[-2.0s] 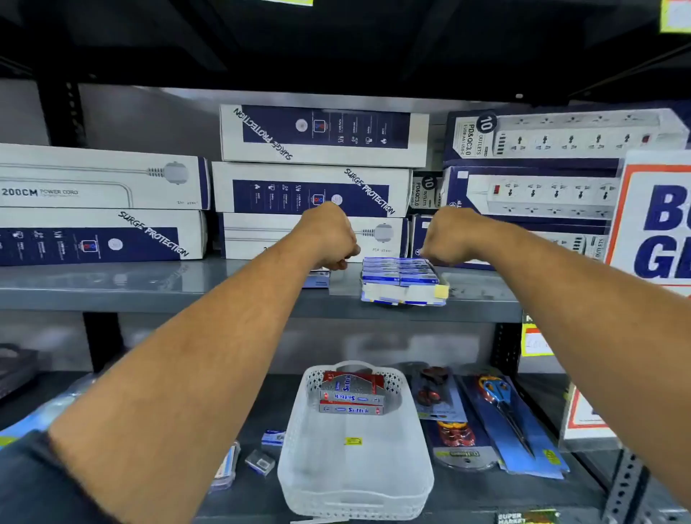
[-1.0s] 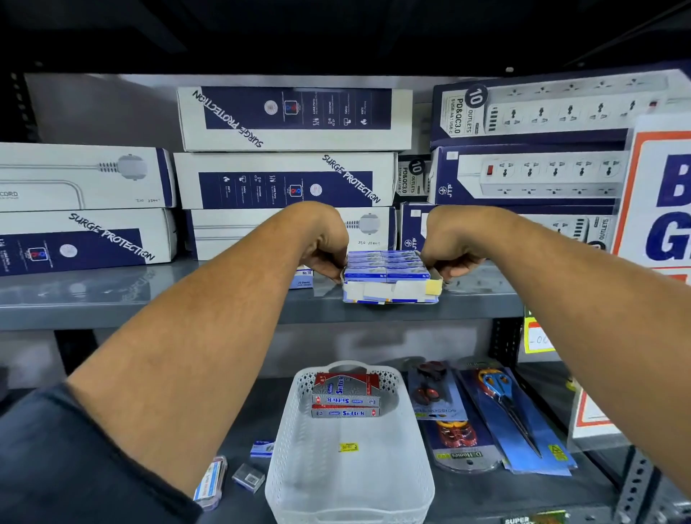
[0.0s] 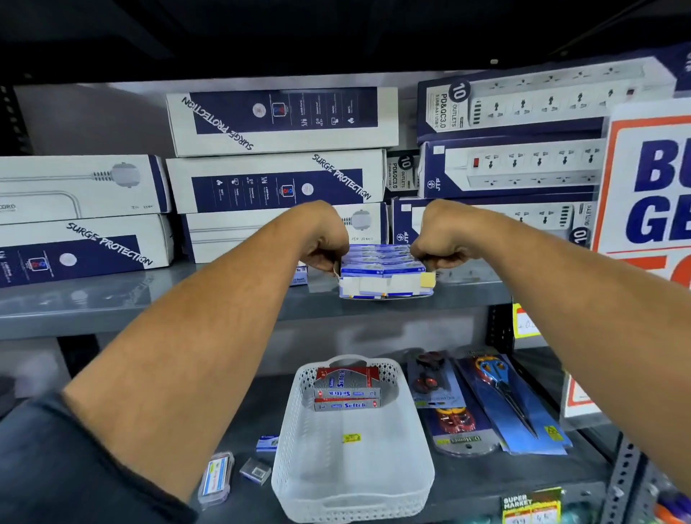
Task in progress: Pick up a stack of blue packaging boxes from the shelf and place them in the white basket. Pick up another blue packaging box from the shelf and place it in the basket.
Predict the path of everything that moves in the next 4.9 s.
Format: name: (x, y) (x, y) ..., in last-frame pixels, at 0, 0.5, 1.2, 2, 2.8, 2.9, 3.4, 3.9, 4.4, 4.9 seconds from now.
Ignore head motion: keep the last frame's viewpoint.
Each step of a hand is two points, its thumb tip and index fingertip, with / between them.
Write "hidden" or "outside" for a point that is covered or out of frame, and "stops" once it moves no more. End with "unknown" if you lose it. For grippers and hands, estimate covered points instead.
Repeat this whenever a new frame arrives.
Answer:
open carton of blue staple boxes: (384, 271) (405, 299) (392, 442) (380, 448) (386, 472) (386, 473) (387, 462) stops
shallow blue Kangaro box: (299, 276) (299, 276) (299, 276) (299, 276) (299, 276) (299, 276) (299, 276) (299, 276) (299, 276) (262, 277)
left hand: (334, 257)/(339, 260) (339, 276)/(339, 273) (329, 417)/(321, 408) (351, 440)/(346, 435) (354, 463)/(352, 459) (351, 465)/(350, 459) (352, 425)/(350, 393) (290, 334)/(279, 302) (225, 231)/(212, 250) (221, 276)/(222, 271)
right hand: (421, 261)/(428, 265) (444, 277)/(460, 284) (430, 411)/(449, 429) (408, 427)/(412, 426) (414, 441)/(410, 435) (414, 444)/(410, 435) (427, 440)/(408, 389) (390, 338)/(375, 311) (311, 245)/(322, 255) (300, 265)/(312, 260)

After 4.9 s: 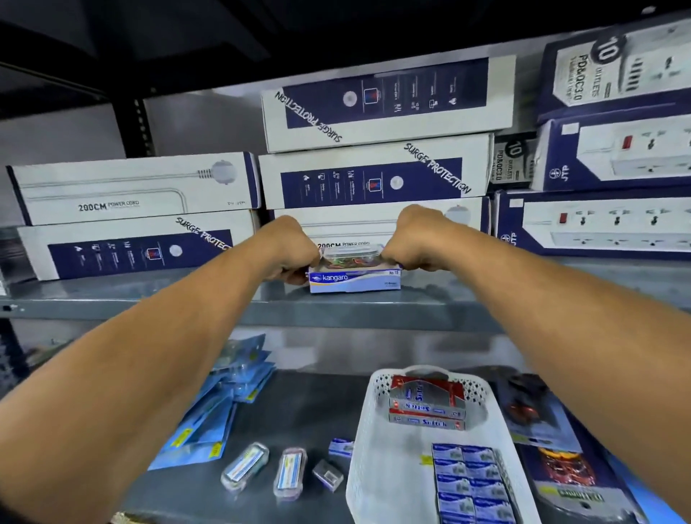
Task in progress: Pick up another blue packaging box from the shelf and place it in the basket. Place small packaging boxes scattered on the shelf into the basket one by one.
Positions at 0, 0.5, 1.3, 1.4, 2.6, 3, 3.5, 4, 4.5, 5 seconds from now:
shallow blue Kangaro box: (354, 272) (397, 298) (407, 461) (402, 455) (396, 479) (376, 467) stops
clear plastic case with pinkish contents: (289, 472) (289, 472) (289, 472) (289, 472) (289, 472) (289, 472) (289, 473) (287, 459) (403, 461) (394, 478)
left hand: (306, 267)/(309, 262) (335, 281)/(325, 276) (355, 448)/(352, 469) (357, 444)/(353, 461) (365, 467)/(365, 448) (255, 471)/(251, 454) (243, 511)/(210, 489) outside/(215, 497) stops
right hand: (389, 259)/(403, 255) (450, 273)/(468, 279) (457, 449)/(458, 459) (453, 453)/(458, 467) (427, 490)/(432, 479) (358, 428)/(363, 414) (283, 461)/(301, 447) (274, 480)/(301, 440) (411, 487)/(402, 459) (404, 501)/(397, 465)

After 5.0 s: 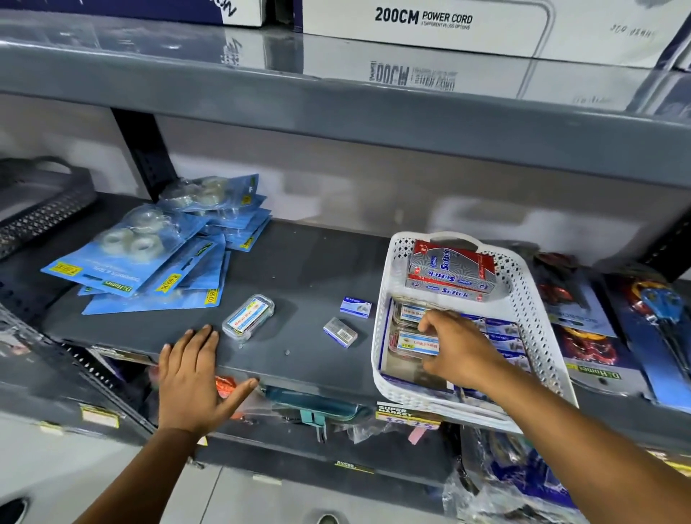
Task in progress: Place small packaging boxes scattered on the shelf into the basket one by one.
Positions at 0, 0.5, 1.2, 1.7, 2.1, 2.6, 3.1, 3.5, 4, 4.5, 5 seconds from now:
clear plastic case with pinkish contents: (416, 344) (431, 343) (414, 355) (416, 337) stops
clear plastic case with striped label: (248, 317) (248, 317) (248, 317) (248, 317) (248, 317) (354, 285) (420, 362) stops
small blue staple box with barcode: (340, 332) (340, 332) (340, 332) (340, 332) (340, 332) (340, 332) (340, 332) (340, 332) (326, 331) (455, 332) (511, 369)
left hand: (253, 376)/(216, 344) (252, 377)/(216, 344) (252, 379)/(215, 345) (253, 379)/(217, 344) (254, 380)/(215, 340) (255, 375)/(215, 342) (255, 377)/(213, 341) (254, 378)/(212, 341) (256, 378)/(212, 345) (261, 379)/(215, 346) (329, 384)/(291, 345)
right hand: (424, 365)/(419, 332) (410, 346)/(423, 321) (419, 374)/(406, 342) (412, 354)/(420, 322) (281, 309)/(242, 300) (360, 313)/(352, 275) (428, 391)/(417, 360) (420, 374)/(412, 357) (329, 331)/(331, 323) (466, 353)/(448, 317) (521, 390)/(506, 360)

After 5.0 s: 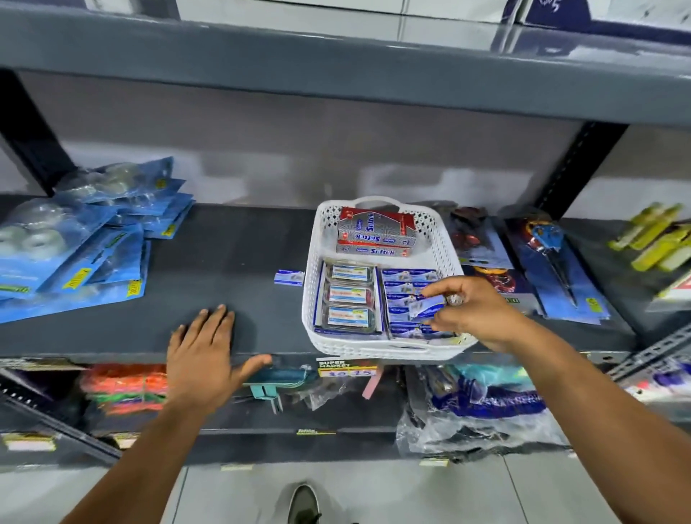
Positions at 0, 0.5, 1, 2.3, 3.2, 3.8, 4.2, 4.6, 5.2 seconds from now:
small blue staple box with barcode: (428, 307) (425, 302) (421, 325) hidden (406, 331) stops
small blue staple box: (288, 278) (288, 278) (288, 278) (288, 278) (442, 329) (436, 332) stops
right hand: (436, 322)/(421, 299) (422, 313)/(421, 299) (430, 317)/(424, 316) (286, 271)/(285, 262) (454, 330)/(438, 319) (452, 333)/(441, 329) (450, 324)/(436, 328) (451, 326)/(446, 340) (430, 322)/(423, 313)

